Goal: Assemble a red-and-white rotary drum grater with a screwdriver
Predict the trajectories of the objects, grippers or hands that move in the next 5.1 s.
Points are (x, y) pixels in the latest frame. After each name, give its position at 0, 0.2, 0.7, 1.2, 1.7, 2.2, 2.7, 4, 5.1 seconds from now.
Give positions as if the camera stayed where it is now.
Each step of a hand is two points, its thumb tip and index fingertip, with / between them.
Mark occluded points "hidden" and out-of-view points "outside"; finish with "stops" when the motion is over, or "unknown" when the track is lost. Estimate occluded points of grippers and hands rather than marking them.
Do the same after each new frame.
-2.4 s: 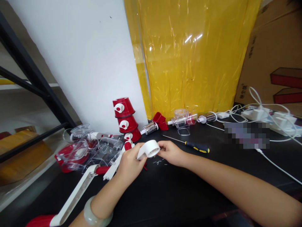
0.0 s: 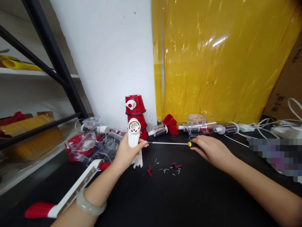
white plastic crank handle: (134, 135) (134, 135) (134, 135) (134, 135) (135, 136) (134, 135) (132, 132) (140, 135) (139, 135)
black and yellow screwdriver: (190, 144) (190, 144) (190, 145) (190, 145) (189, 145) (190, 145) (197, 136) (197, 141) (193, 135)
left hand: (148, 141)/(139, 136) (148, 141)/(139, 136) (148, 141)/(140, 136) (148, 142)/(140, 136) (148, 142)/(140, 137) (148, 141)/(140, 136) (140, 136)/(136, 136) (143, 141)/(142, 139) (143, 141)/(141, 139)
right hand: (193, 148)/(192, 144) (193, 148)/(192, 145) (193, 148)/(192, 145) (194, 147)/(193, 144) (193, 148)/(192, 145) (194, 148)/(192, 144) (201, 142)/(200, 137) (204, 146)/(202, 139) (208, 134)/(207, 130)

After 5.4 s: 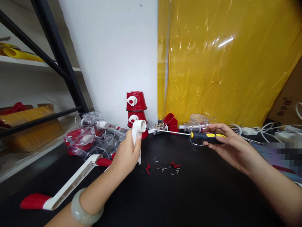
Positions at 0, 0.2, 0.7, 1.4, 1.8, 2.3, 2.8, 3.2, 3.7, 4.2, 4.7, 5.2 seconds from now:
white plastic crank handle: (137, 131) (136, 130) (137, 132) (140, 134) (141, 135) (141, 135) (140, 134) (141, 134) stops
left hand: (141, 138)/(138, 137) (140, 137)/(138, 136) (141, 138)/(139, 137) (144, 140)/(141, 141) (144, 141)/(142, 142) (144, 140)/(142, 141) (143, 140)/(141, 140) (144, 141)/(142, 142) (146, 142)/(144, 144) stops
right hand: (215, 134)/(210, 130) (215, 134)/(210, 128) (216, 132)/(215, 124) (222, 131)/(217, 123) (224, 128)/(214, 124) (220, 133)/(218, 122) (219, 133)/(218, 125) (221, 131)/(220, 123) (219, 130)/(213, 129) (219, 129)/(211, 129) (218, 129)/(216, 134) (222, 128)/(213, 130)

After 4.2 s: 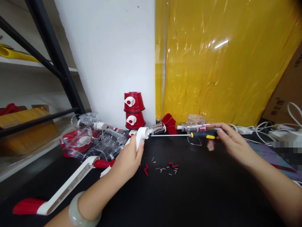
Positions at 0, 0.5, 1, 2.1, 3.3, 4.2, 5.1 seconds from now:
left hand: (143, 143)/(140, 146) (143, 143)/(140, 146) (143, 142)/(140, 145) (141, 141)/(139, 141) (143, 142)/(140, 145) (143, 142)/(140, 143) (139, 140)/(137, 139)
right hand: (216, 129)/(208, 129) (214, 129)/(213, 134) (218, 128)/(210, 130) (213, 134)/(210, 126) (211, 133)/(211, 136) (211, 135)/(208, 127) (204, 135)/(207, 143)

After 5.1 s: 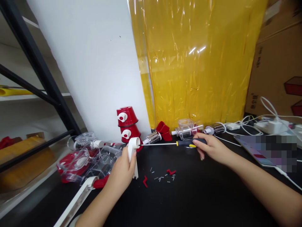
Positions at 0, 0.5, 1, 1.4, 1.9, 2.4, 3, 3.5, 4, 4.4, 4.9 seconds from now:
white plastic crank handle: (132, 147) (134, 147) (133, 148) (131, 146) (133, 146) (132, 144) (143, 154) (153, 163) stops
black and yellow screwdriver: (177, 143) (180, 142) (179, 142) (178, 143) (179, 143) (180, 142) (191, 154) (190, 153) stops
left hand: (135, 153)/(133, 152) (136, 153)/(133, 148) (136, 154)/(133, 150) (133, 152)/(131, 149) (134, 153)/(131, 149) (132, 152)/(128, 144) (141, 164)/(141, 151) (150, 172)/(152, 165) (157, 178)/(154, 166) (155, 178)/(154, 168) (157, 180)/(156, 165)
right hand: (191, 140)/(196, 147) (193, 132)/(195, 142) (193, 134)/(196, 144) (192, 135)/(190, 141) (192, 135)/(195, 149) (193, 135)/(197, 151) (198, 142)/(203, 147) (198, 141)/(202, 146) stops

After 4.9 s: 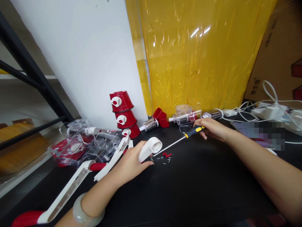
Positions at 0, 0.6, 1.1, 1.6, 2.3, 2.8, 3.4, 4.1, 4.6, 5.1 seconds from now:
white plastic crank handle: (149, 148) (146, 146) (124, 134) (124, 134) (124, 135) (124, 134) (125, 134) (119, 131) (125, 131) (126, 131)
black and yellow screwdriver: (184, 136) (185, 135) (184, 129) (181, 129) (181, 129) (181, 129) (181, 129) (186, 123) (183, 123) (180, 127)
left hand: (152, 163)/(151, 148) (150, 157)/(148, 150) (141, 140)/(134, 133) (140, 139)/(132, 134) (141, 139)/(133, 134) (141, 139)/(133, 134) (142, 140)/(133, 135) (125, 132)/(124, 134) (130, 136)/(129, 136) (130, 136)/(130, 136)
right hand: (195, 125)/(196, 129) (195, 124)/(196, 128) (197, 117)/(198, 123) (195, 117)/(196, 123) (195, 118)/(195, 123) (195, 118)/(195, 124) (195, 118)/(195, 124) (202, 113)/(203, 121) (204, 116)/(203, 121) (200, 119)/(200, 124)

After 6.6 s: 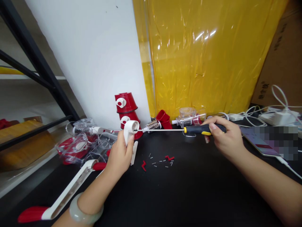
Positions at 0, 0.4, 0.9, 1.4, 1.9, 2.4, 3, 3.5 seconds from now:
black and yellow screwdriver: (184, 130) (181, 128) (177, 128) (183, 124) (200, 126) (203, 128) stops
left hand: (133, 137)/(130, 138) (132, 136)/(128, 138) (131, 136)/(128, 137) (130, 136)/(128, 140) (138, 141)/(132, 137) stops
right hand: (206, 124)/(204, 128) (207, 121)/(198, 121) (199, 128)/(201, 129) (208, 120)/(207, 119) (212, 112)/(217, 116) (213, 113)/(217, 118) stops

